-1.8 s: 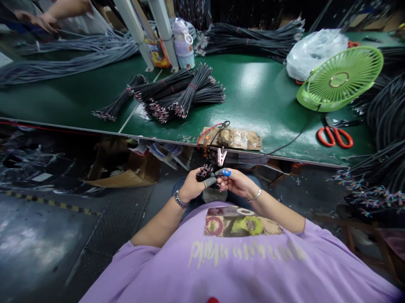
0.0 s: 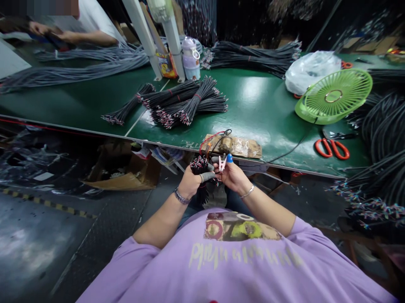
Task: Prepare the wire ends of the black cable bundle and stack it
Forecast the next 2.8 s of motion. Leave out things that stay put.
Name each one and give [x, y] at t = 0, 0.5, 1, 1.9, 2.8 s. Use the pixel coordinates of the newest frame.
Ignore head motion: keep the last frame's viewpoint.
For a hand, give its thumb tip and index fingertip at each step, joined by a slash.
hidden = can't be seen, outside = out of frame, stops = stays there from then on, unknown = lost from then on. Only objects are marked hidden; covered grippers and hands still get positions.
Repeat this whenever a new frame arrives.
black cable bundle: [200, 167] [202, 168] [202, 172] [204, 174] [202, 177]
left hand: [216, 175]/[212, 169] [217, 176]/[212, 170] [218, 181]/[215, 177] [218, 182]/[214, 177] [214, 181]/[210, 177]
right hand: [228, 153]/[217, 163] [231, 155]/[218, 163] [223, 176]/[221, 180] [218, 183]/[218, 179] [223, 181]/[219, 178]

